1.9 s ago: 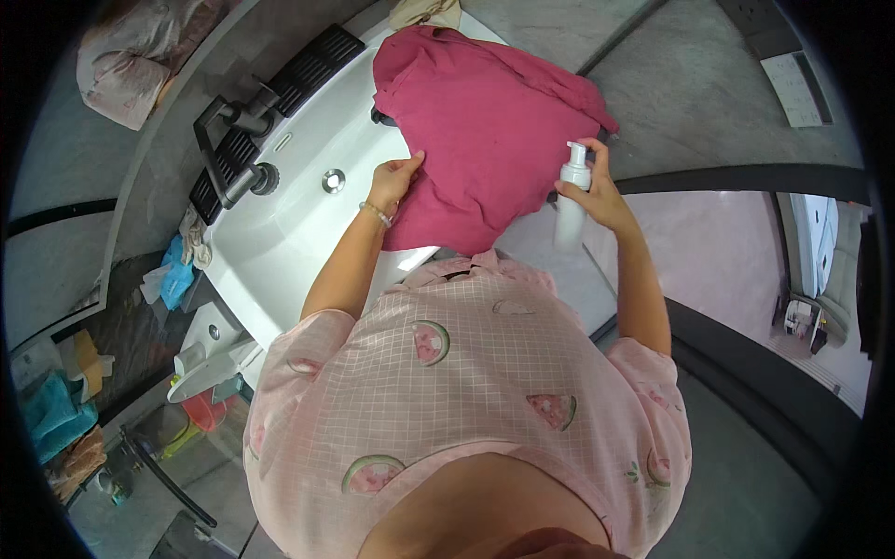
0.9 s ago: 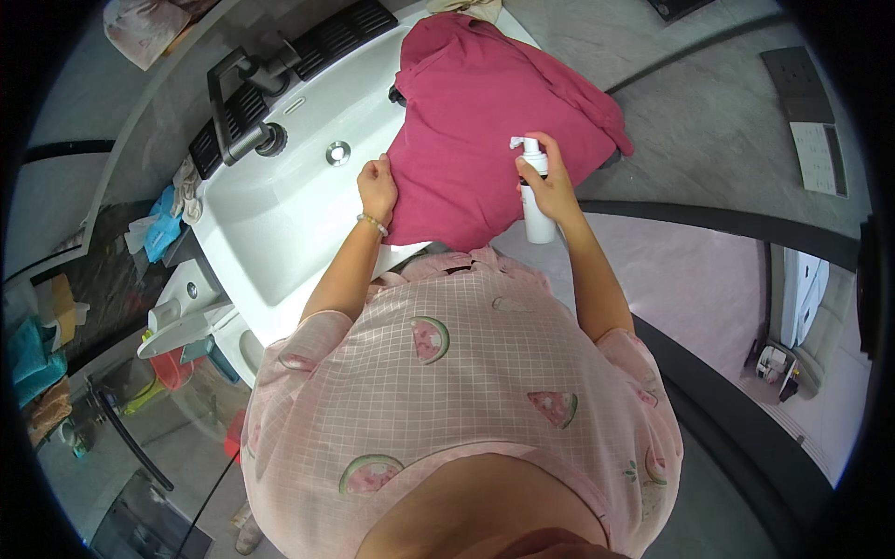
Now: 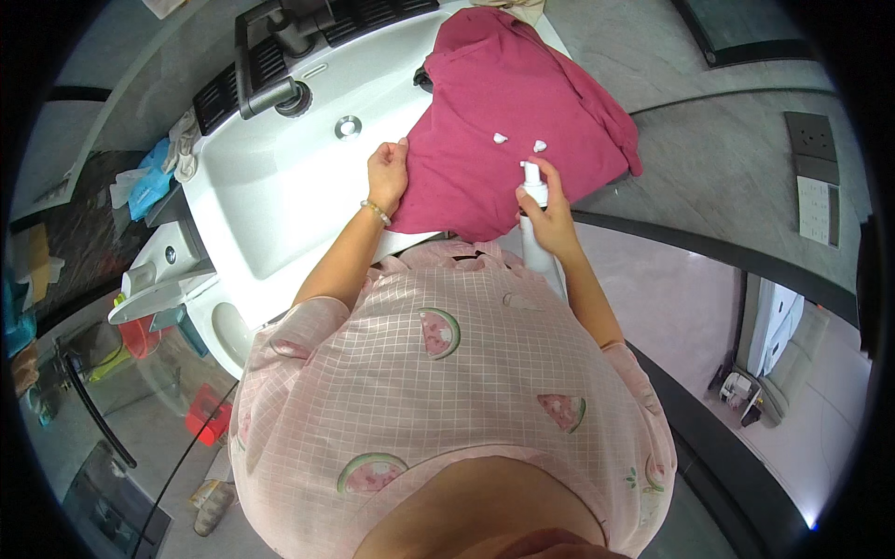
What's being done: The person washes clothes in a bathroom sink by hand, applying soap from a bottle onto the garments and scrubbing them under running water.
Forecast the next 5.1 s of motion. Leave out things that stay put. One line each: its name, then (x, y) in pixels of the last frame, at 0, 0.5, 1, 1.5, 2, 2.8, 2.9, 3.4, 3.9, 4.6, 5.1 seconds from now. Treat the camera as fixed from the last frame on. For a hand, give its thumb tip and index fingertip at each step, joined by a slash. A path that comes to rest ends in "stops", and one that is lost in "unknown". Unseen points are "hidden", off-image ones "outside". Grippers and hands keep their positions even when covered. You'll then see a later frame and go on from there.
dark pink shirt: (509, 120) (510, 122) (506, 120) (498, 121) (497, 123) (505, 126) (508, 126) (508, 120) (506, 124) (522, 138) (527, 126)
white foam pump bottle: (536, 217) (528, 213) (494, 221) (467, 218) (451, 221) outside outside hidden hidden hidden hidden
left hand: (404, 139)/(408, 154) (406, 142)/(410, 156) (417, 163)/(425, 170) (410, 164)/(422, 164) (410, 163)/(423, 162) (400, 174)/(409, 179) (394, 180)/(403, 184) (393, 177)/(401, 180) (397, 175)/(405, 179) (539, 84)/(545, 68) (505, 25)/(496, 37)
right hand: (520, 193)/(529, 164) (516, 182)/(528, 156) (475, 207)/(472, 169) (438, 209)/(430, 178) (432, 226)/(424, 196) outside unknown

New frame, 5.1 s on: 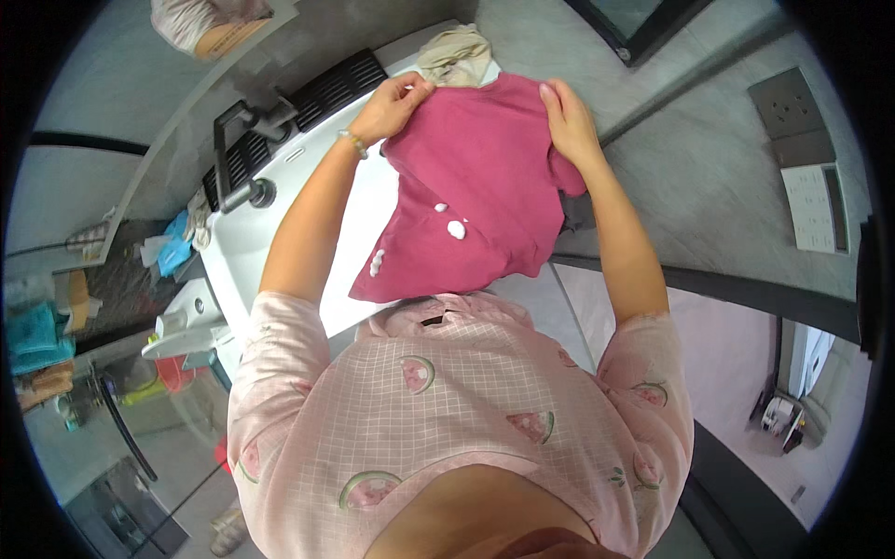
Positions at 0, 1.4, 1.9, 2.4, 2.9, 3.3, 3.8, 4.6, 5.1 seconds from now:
dark pink shirt: (473, 184) (468, 193) (468, 196) (466, 196) (468, 193) (466, 196) (467, 190) (473, 188) (463, 200)
white foam pump bottle: hidden (503, 113) (498, 208) (467, 195) (483, 155) (467, 187) (495, 154) hidden hidden
left hand: (430, 87)/(427, 101) (413, 175)/(418, 169) (415, 174)/(420, 168) (418, 173)/(422, 171) (418, 175)/(423, 172) (418, 175)/(423, 174) (416, 173)/(422, 173) (402, 166)/(389, 163) (422, 115)/(420, 123)
right hand: (543, 90)/(538, 88) (492, 128)/(518, 42) (484, 210)/(465, 159) (451, 194)/(427, 148) (463, 156)/(439, 120) (458, 195)/(425, 163) (479, 159)/(450, 114) unknown

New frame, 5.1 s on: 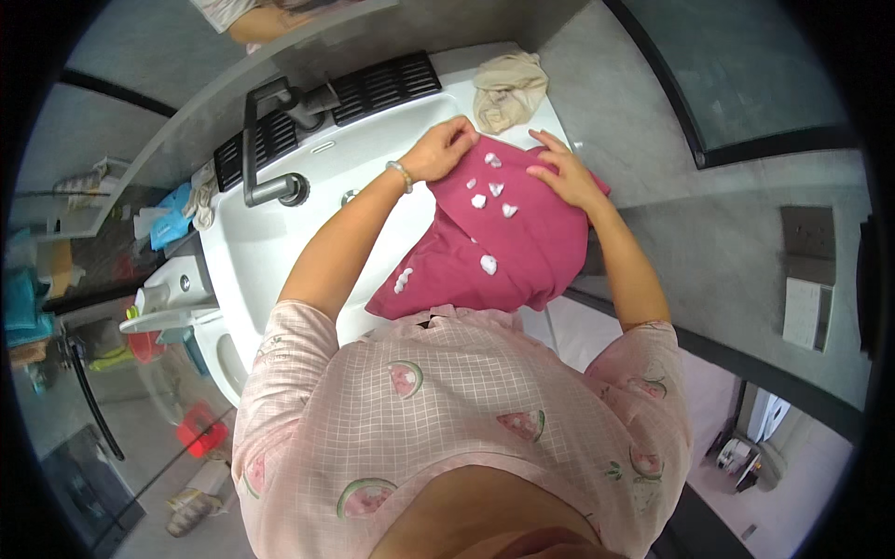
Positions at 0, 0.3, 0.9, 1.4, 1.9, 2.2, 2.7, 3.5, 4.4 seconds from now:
dark pink shirt: (496, 231) (493, 232) (473, 250) (492, 237) (486, 238) (473, 251) (469, 251) (491, 234) (502, 207)
left hand: (475, 137)/(470, 144) (491, 124)/(500, 140) (497, 149)/(507, 160) (475, 141)/(495, 162) (460, 170)/(468, 178) (480, 166)/(492, 175) (467, 158)/(486, 172) (458, 164)/(468, 172) (431, 140)/(415, 138)
right hand: (530, 172)/(537, 165) (529, 140)/(542, 152) (507, 130)/(506, 138) (564, 115)/(546, 139) (529, 211)/(539, 189) (506, 190)/(513, 189) (471, 170)/(482, 178) (569, 150)/(555, 156) (581, 149)/(593, 144)

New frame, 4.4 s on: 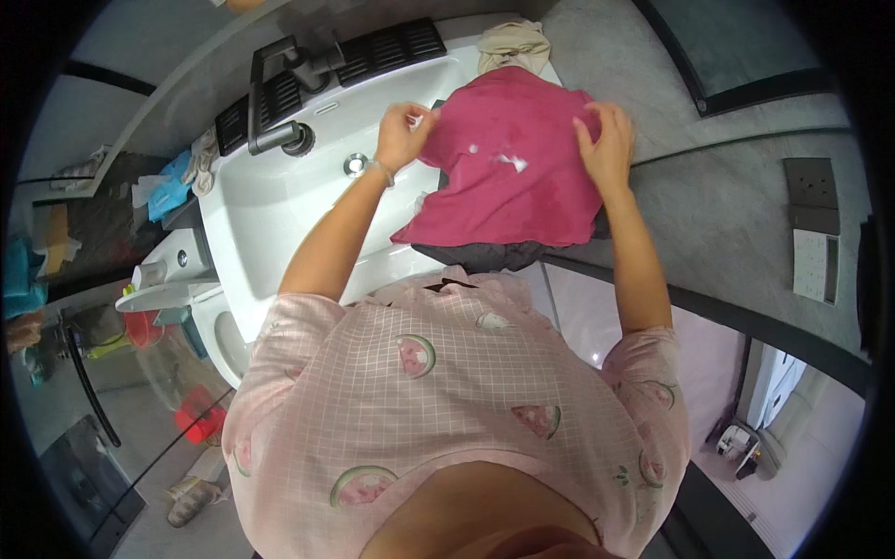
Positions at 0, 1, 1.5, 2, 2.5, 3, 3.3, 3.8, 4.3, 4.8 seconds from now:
dark pink shirt: (508, 164) (511, 164) (518, 140) (509, 147) (511, 162) (507, 163) (512, 165) (506, 172) (510, 169) (515, 162)
left hand: (439, 97)/(422, 98) (495, 142)/(486, 136) (502, 117)/(505, 132) (499, 128)/(509, 135) (484, 106)/(479, 127) (435, 173)/(433, 193) (419, 163)/(426, 173) (412, 133)/(406, 144) (426, 167)/(443, 175) (428, 154)/(435, 166)
right hand: (585, 109)/(597, 106) (561, 165)/(572, 166) (523, 124)/(532, 136) (500, 112)/(507, 129) (579, 118)/(576, 136) (551, 147)/(556, 134) (481, 162)/(485, 159) (486, 198)/(485, 174) (486, 180)/(486, 165) (446, 180)/(458, 171)

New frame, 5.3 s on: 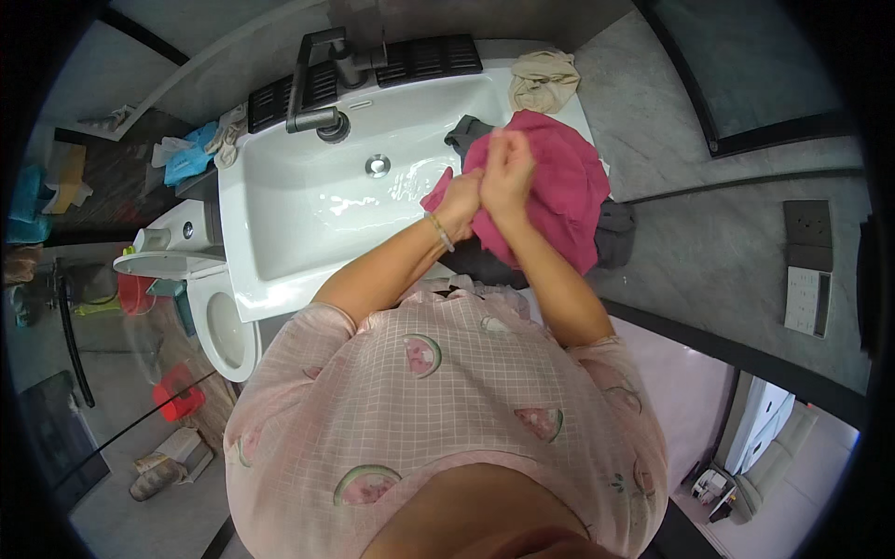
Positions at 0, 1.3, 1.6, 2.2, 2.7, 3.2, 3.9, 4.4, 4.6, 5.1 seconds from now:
dark pink shirt: (543, 189) (541, 203) (533, 190) (361, 184) (376, 187) (367, 195) (376, 204) (373, 217) (357, 190) (367, 179)
left hand: (490, 175)/(501, 185) (545, 195)/(546, 185) (540, 175)/(549, 189) (348, 197)/(334, 177) (393, 187)/(374, 162) (367, 157)/(371, 158) (354, 175)/(347, 169) (358, 171)/(374, 174) (324, 158)/(313, 165) (324, 183)/(302, 168)
right hand: (503, 128)/(503, 143) (599, 267)/(593, 266) (570, 209)/(570, 204) (418, 143)/(431, 128) (397, 181)/(398, 154) (364, 164)/(378, 156) (403, 180)/(407, 154) (348, 156)/(360, 159) (396, 148)/(415, 132) (419, 150)/(450, 145)

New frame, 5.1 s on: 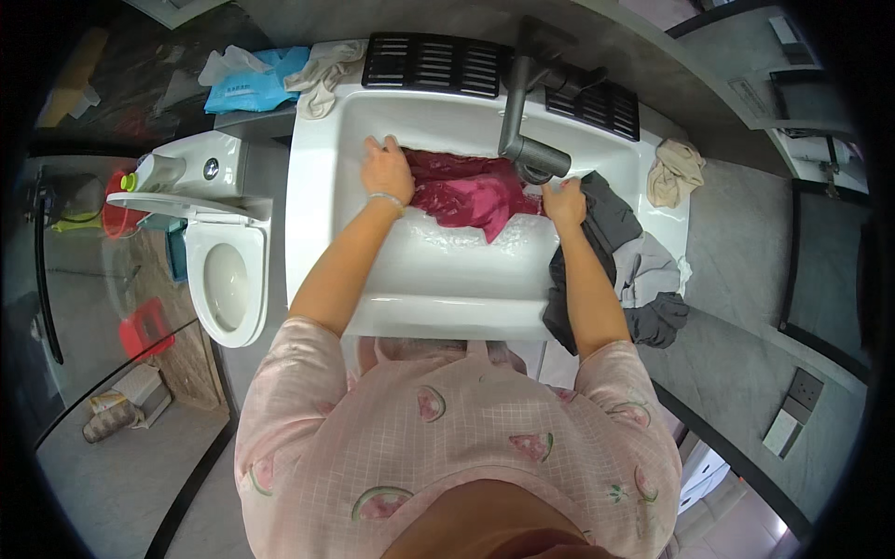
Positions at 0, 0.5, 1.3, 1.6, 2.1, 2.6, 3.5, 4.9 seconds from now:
dark pink shirt: (468, 191) (458, 180) (461, 172) (467, 198) (484, 171) (460, 206) (465, 196) (468, 182)
light gray garment: (646, 270) (646, 270) (646, 270) (646, 270) (646, 270) (646, 270) (646, 270) (637, 287)
left hand: (418, 178)/(396, 151) (463, 225)/(463, 175) (474, 210)/(456, 186) (440, 203)/(437, 192) (408, 191)/(410, 177) (465, 239)/(469, 185) (449, 201)/(422, 172) (505, 260)/(501, 215)
right hand: (532, 182)/(559, 186) (496, 184)/(511, 165) (510, 197)/(520, 172) (539, 230)/(535, 214) (593, 203)/(586, 186) (495, 236)/(498, 182) (512, 185)/(529, 157) (633, 282)/(642, 245)

